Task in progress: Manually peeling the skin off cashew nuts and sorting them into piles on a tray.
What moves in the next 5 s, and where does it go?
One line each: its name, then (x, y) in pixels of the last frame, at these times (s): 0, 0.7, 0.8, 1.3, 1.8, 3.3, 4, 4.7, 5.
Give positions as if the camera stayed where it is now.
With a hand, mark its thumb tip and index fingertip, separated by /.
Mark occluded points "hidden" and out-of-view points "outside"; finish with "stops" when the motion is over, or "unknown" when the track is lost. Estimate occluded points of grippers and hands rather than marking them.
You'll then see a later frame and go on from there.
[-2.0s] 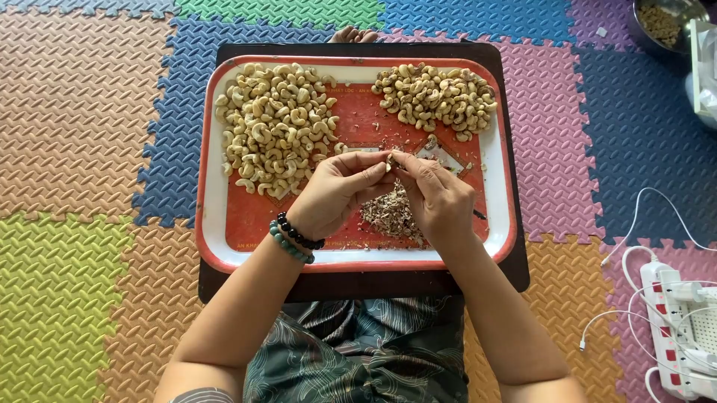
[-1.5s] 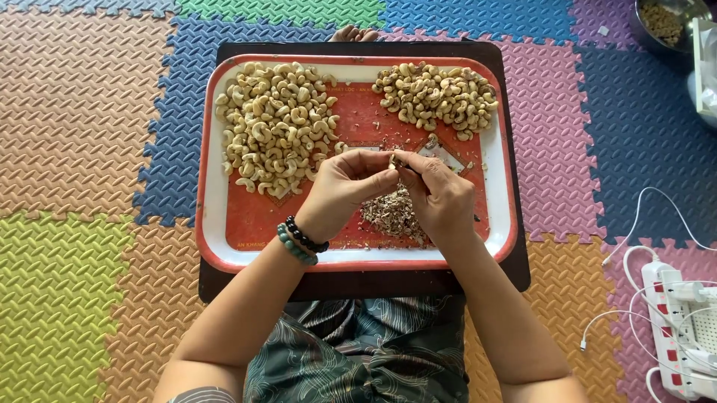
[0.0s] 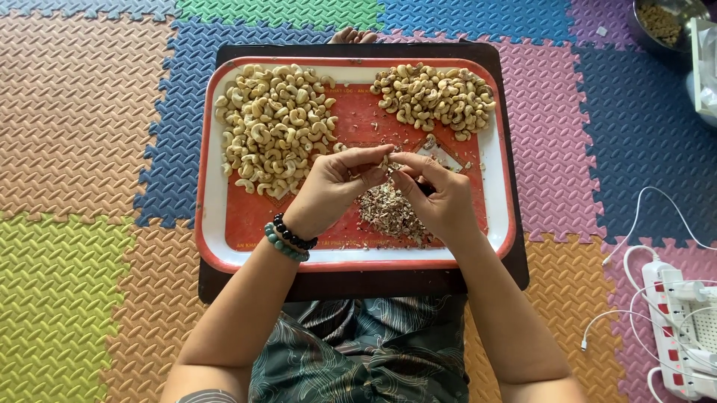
small black-handled peeling knife: (425, 187) (430, 183) (428, 183) (421, 181) (425, 183) (440, 158) (446, 164) (439, 179) (430, 182)
cashew nut: (387, 161) (387, 158) (388, 156) (382, 156) (384, 155) (402, 162) (409, 167) (388, 156) (391, 153)
left hand: (382, 171)/(386, 145) (376, 164)/(385, 142) (377, 163)/(384, 142) (376, 160)/(383, 144) (371, 154)/(377, 148) (389, 168)/(391, 156) (385, 166)/(389, 160) (380, 158)/(382, 148) (382, 161)/(386, 145)
right hand: (392, 171)/(392, 154) (404, 166)/(399, 148) (395, 166)/(394, 148) (397, 163)/(388, 151) (396, 164)/(392, 148) (398, 169)/(418, 116) (408, 168)/(425, 113) (414, 162)/(407, 140) (399, 167)/(396, 145)

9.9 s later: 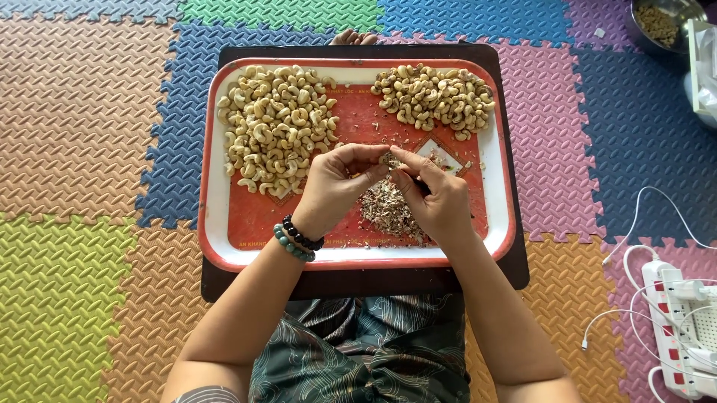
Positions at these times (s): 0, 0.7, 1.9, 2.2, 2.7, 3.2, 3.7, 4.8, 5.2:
right hand: (395, 171)/(393, 150) (398, 167)/(392, 153) (395, 169)/(389, 154) (395, 165)/(391, 155) (394, 165)/(392, 152) (406, 160)/(407, 130) (393, 168)/(389, 152) (395, 165)/(395, 148) (395, 164)/(394, 157)

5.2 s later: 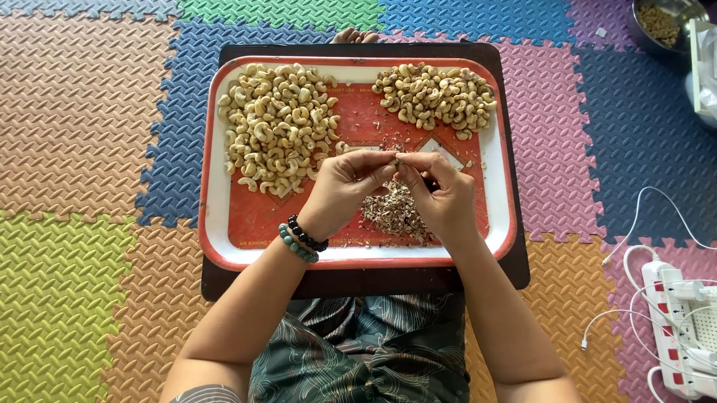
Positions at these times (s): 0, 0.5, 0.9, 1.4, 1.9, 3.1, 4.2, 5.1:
small black-handled peeling knife: (430, 184) (427, 185) (428, 186) (425, 186) (428, 186) (431, 182) (439, 132) (425, 180)
left hand: (389, 168)/(392, 154) (386, 162)/(388, 143) (385, 162)/(386, 143) (387, 165)/(386, 150) (385, 164)/(389, 148) (392, 168)/(388, 147) (367, 153)/(370, 136) (385, 164)/(381, 137)
right hand: (396, 163)/(396, 155) (396, 169)/(395, 148) (395, 168)/(394, 150) (393, 166)/(391, 157) (396, 169)/(396, 150) (403, 165)/(400, 141) (418, 126)/(425, 87) (390, 165)/(390, 146)

